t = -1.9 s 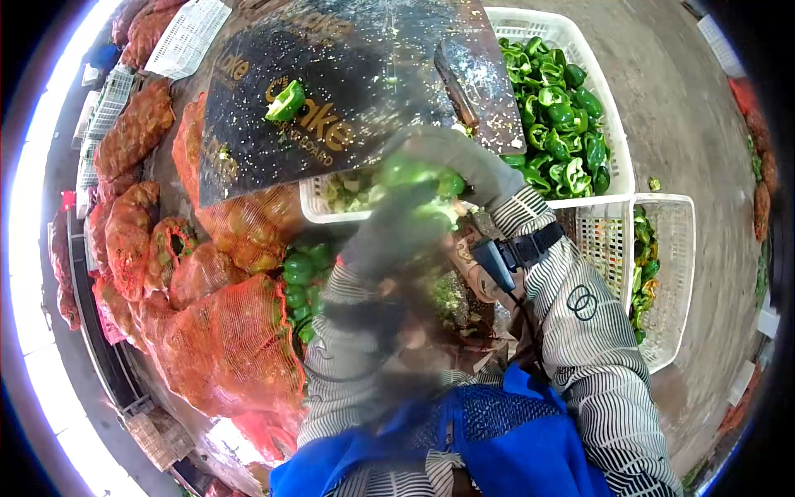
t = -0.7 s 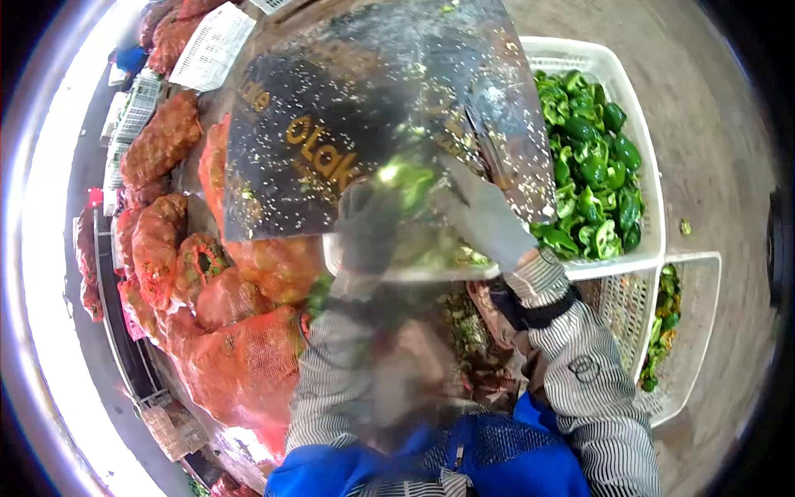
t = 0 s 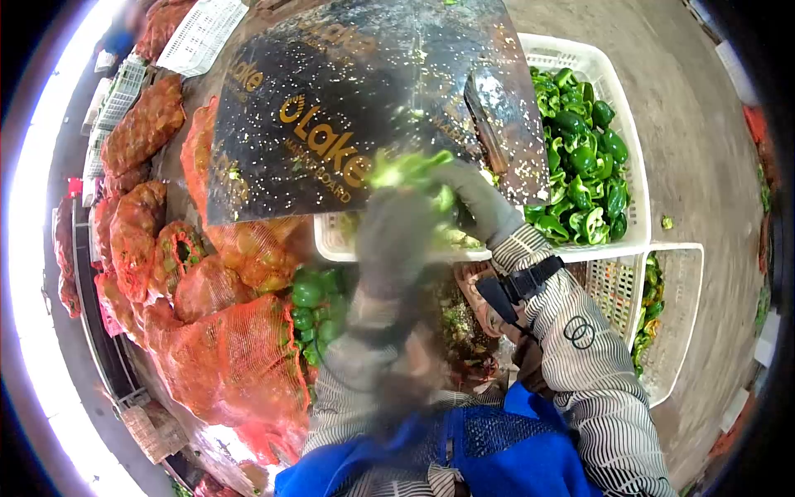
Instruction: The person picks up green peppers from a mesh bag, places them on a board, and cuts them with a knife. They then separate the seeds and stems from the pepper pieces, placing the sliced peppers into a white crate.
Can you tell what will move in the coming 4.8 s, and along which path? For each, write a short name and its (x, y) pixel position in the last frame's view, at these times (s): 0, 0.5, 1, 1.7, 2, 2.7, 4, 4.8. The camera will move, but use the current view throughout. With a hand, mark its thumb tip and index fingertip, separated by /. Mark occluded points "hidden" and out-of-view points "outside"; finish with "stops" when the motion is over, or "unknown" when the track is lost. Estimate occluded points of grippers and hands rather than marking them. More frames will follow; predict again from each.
green pepper wedge: (410, 171) (397, 209) (582, 121) hidden hidden hidden hidden hidden
left hand: (420, 212)/(427, 193) (392, 210)/(412, 194) (409, 225)/(402, 193) (450, 233)/(434, 225) (424, 231)/(418, 232) (432, 224)/(430, 224) (433, 231)/(428, 222) (428, 249)/(413, 216)
right hand: (435, 206)/(415, 169) (421, 210)/(396, 180) (538, 118)/(545, 102) (578, 218)/(590, 181) (559, 154)/(567, 132) (581, 53)/(591, 39) (544, 185)/(535, 159) (553, 227)/(546, 201)

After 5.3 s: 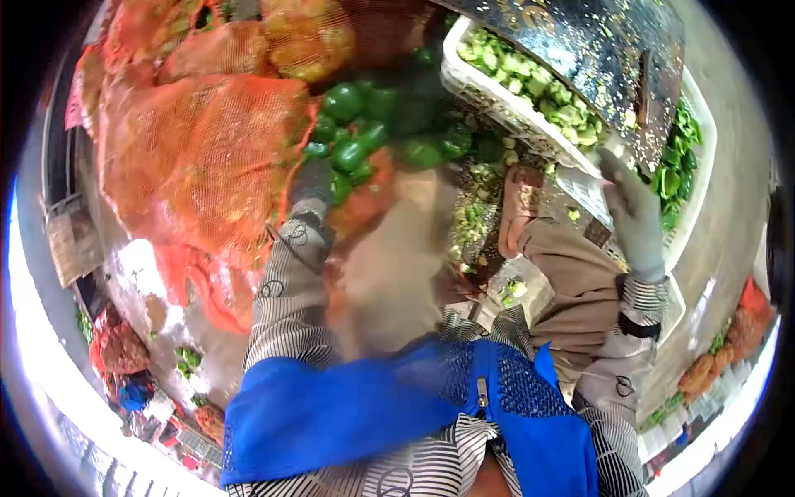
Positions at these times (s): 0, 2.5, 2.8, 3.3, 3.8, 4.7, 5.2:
wooden-handled knife: (643, 89) (604, 124) (602, 119) (608, 117) (598, 114) (577, 107) (617, 136)
left hand: (328, 170)/(327, 154) (449, 84)/(449, 79) (435, 167)/(432, 147) (404, 127)/(396, 103) (554, 33)/outside outside (471, 147)/(468, 132)
right hand: (605, 183)/(604, 150) (607, 139)/(602, 139) (598, 133)/(598, 136) (603, 141)/(599, 141) (596, 98)/(611, 77) (589, 130)/(593, 109) (610, 159)/(620, 148)

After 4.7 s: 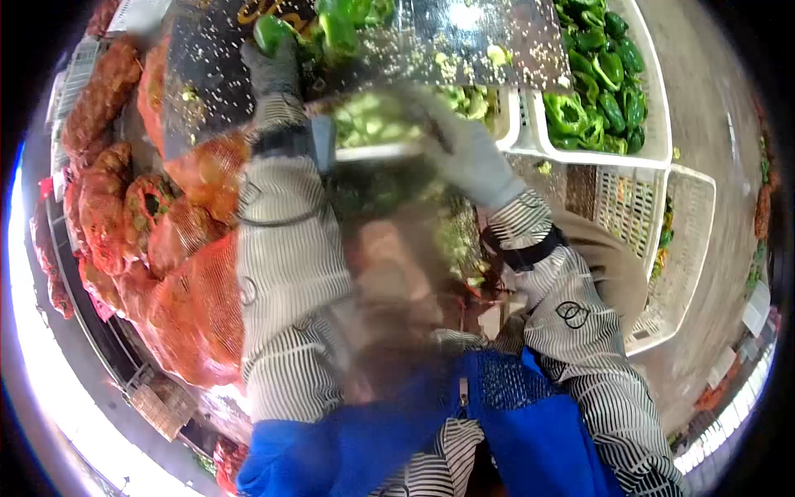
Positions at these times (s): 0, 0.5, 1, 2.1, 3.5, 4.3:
wooden-handled knife: (416, 112) (494, 87) (494, 93) (399, 115) (486, 75) (426, 118)
jagged green pepper piece: (273, 34) (252, 39) stops
green bell pepper: hidden hidden (403, 219) (353, 70) hidden hidden
left hand: (293, 28)/(247, 39) (381, 201)/(375, 186) (409, 219)/(390, 206) (372, 94)/(324, 64) (411, 142)/(402, 142) (369, 94)/(333, 66)
right hand: (427, 138)/(425, 104) (493, 128)/(502, 101) (489, 124)/(501, 102) (406, 142)/(408, 96) (483, 106)/(492, 86) (438, 147)/(443, 96)

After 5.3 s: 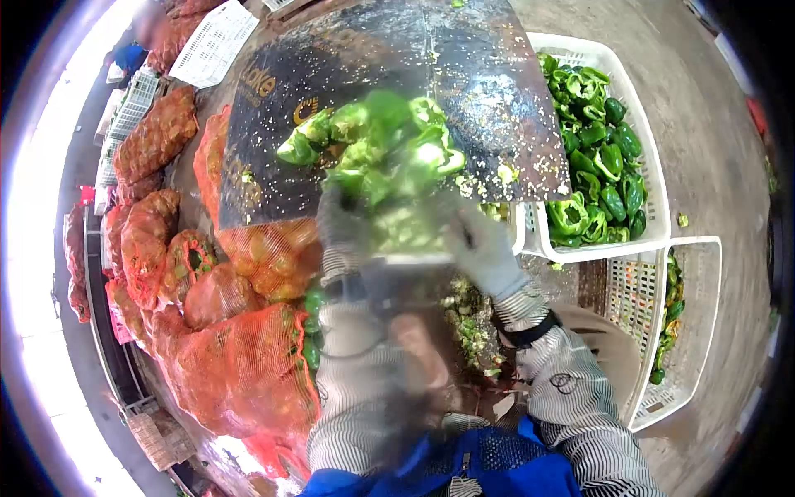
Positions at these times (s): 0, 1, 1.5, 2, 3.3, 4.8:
wooden-handled knife: (452, 219) (479, 123) stops
green bell pepper: (366, 184) (448, 467) (453, 425) (387, 315) hidden hidden
left hand: (358, 189)/(348, 180) (417, 451)/(441, 415) (424, 389)/(416, 367) (349, 284)/(362, 266) (437, 174)/(416, 157) (479, 213)/(444, 165)
right hand: (445, 216)/(450, 187) (460, 475)/(464, 464) (465, 456)/(479, 444) (477, 307)/(484, 259) (486, 201)/(470, 170) (511, 212)/(501, 162)

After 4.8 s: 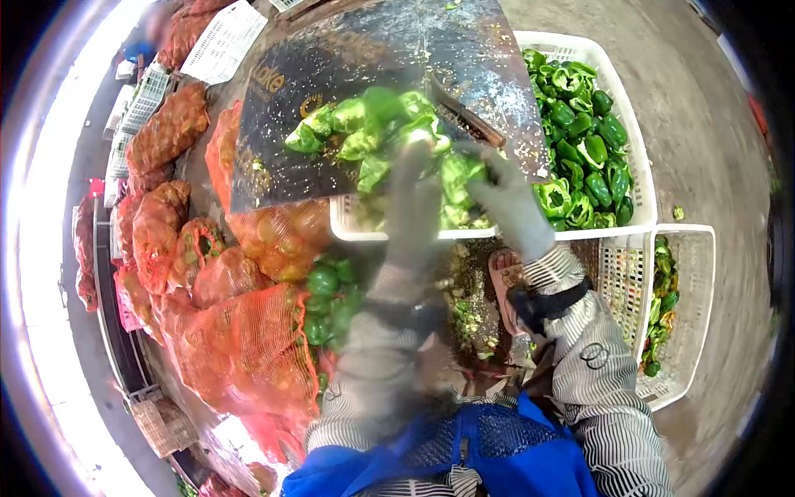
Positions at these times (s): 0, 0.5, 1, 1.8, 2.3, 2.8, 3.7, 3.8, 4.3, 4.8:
handful of green pepper pieces: (360, 134) (360, 134) (391, 160) (428, 165) (485, 140) (580, 92) hidden hidden hidden hidden
pale green pepper piece: hidden hidden hidden hidden (400, 144) (329, 172) (437, 198) (434, 194) (429, 180) (448, 192)
left hand: (448, 183)/(419, 144) (399, 190)/(387, 168) (436, 202)/(432, 185) (409, 158)/(394, 132) (415, 143)/(422, 134) (333, 170)/(339, 158) (438, 201)/(431, 165) (434, 196)/(423, 164) (434, 176)/(426, 155) (424, 186)/(414, 156)
right hand: (474, 180)/(467, 141) (492, 166)/(487, 141) (426, 162)/(438, 144) (449, 151)/(449, 126) (496, 134)/(486, 104) (568, 91)/(581, 62) (451, 188)/(440, 161) (448, 182)/(436, 156) (448, 181)/(435, 158) (471, 179)/(458, 161)

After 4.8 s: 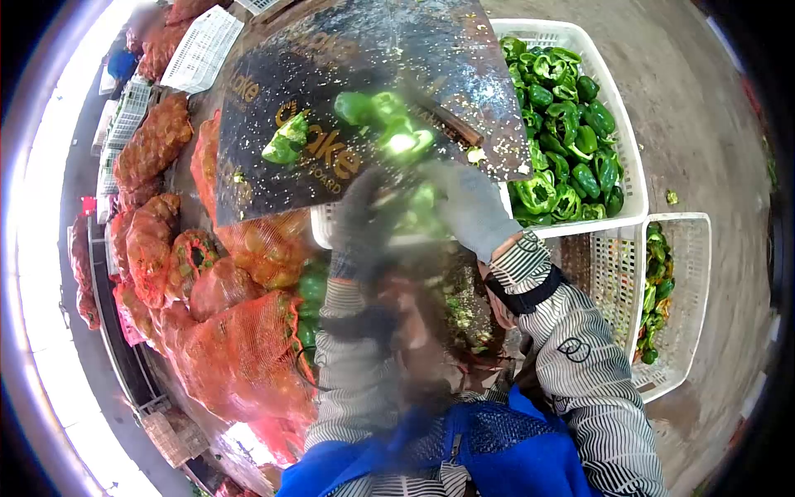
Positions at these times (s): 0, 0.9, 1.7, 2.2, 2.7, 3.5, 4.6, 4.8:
smooth green pepper half: (354, 108) (354, 108) (354, 108) (354, 108) (354, 108) (354, 108) (365, 107) (377, 134)
large green pepper piece with core: (405, 143) (417, 142) (409, 169) (403, 177) (414, 166) (539, 87) hidden hidden
pale green pepper piece: (420, 203) (554, 108) hidden hidden hidden hidden hidden hidden
left hand: (395, 199)/(383, 168) (403, 161)/(406, 128) (405, 182)/(405, 148) (386, 183)/(390, 169) (403, 174)/(399, 155) (396, 112)/(378, 101) (379, 110)/(353, 87) (375, 119)/(374, 101)
right hand: (443, 188)/(428, 170) (549, 119)/(554, 93) (423, 150)/(409, 140) (412, 143)/(397, 145) (425, 128)/(410, 128) (537, 102)/(541, 83) (514, 111)/(515, 79) (441, 139)/(433, 109)

